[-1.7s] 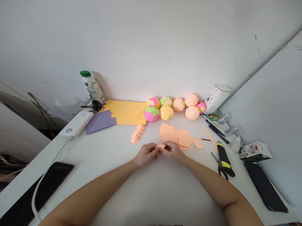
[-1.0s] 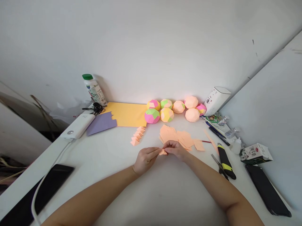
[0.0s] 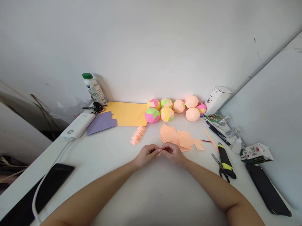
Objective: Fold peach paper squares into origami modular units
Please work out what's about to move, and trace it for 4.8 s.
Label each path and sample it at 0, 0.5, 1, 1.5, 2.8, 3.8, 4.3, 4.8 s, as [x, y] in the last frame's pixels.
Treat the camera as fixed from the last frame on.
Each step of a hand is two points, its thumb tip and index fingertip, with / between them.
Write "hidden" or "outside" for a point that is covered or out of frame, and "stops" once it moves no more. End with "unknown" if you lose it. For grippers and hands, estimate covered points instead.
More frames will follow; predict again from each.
right hand: [161, 151]/[161, 150] [162, 151]/[162, 152] [162, 150]/[161, 150] [162, 151]/[163, 152] [162, 151]/[163, 151] [163, 148]/[163, 151] stops

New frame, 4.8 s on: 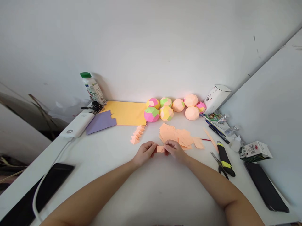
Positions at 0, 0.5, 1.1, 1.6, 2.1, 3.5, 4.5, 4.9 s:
left hand: [157, 145]/[157, 150] [158, 150]/[163, 149] [157, 145]/[159, 149] [158, 145]/[162, 146] unknown
right hand: [164, 146]/[165, 150] [164, 146]/[165, 150] [163, 149]/[164, 146] [161, 151]/[159, 151] [162, 149]/[163, 149] [163, 150]/[163, 151] [165, 150]/[163, 149] [162, 150]/[165, 152]

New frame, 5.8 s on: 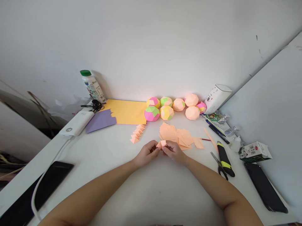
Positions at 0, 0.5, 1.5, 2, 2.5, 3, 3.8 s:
left hand: [161, 148]/[161, 149] [158, 149]/[157, 151] [159, 147]/[161, 143] [159, 147]/[161, 143] [159, 149]/[162, 143] [158, 149]/[161, 141] [158, 151]/[162, 144]

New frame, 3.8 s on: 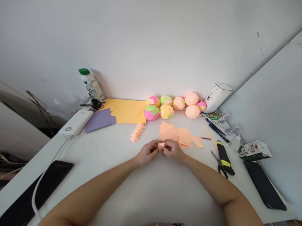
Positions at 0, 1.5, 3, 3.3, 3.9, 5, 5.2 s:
left hand: [158, 150]/[162, 143] [157, 146]/[161, 141] [157, 142]/[158, 142] [158, 143]/[158, 144] [160, 145]/[159, 147] [158, 143]/[158, 145] [157, 142]/[158, 144]
right hand: [164, 150]/[167, 151] [164, 149]/[161, 143] [163, 145]/[163, 146] [163, 146]/[163, 146] [163, 146]/[164, 148] [164, 143]/[163, 144] [163, 144]/[163, 144]

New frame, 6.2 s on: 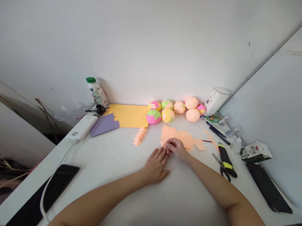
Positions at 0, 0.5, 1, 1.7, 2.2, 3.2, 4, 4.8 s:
folded peach paper unit: [162, 144] [133, 149] [136, 146] stops
peach paper square: hidden hidden hidden [166, 134] [167, 135] [162, 145] stops
right hand: [166, 144]/[167, 144] [139, 148]/[138, 148] [141, 145]/[140, 146] [163, 141]/[162, 137] [169, 141]/[169, 135] [168, 142]/[166, 144] [163, 145]/[162, 148] [163, 144]/[164, 147]

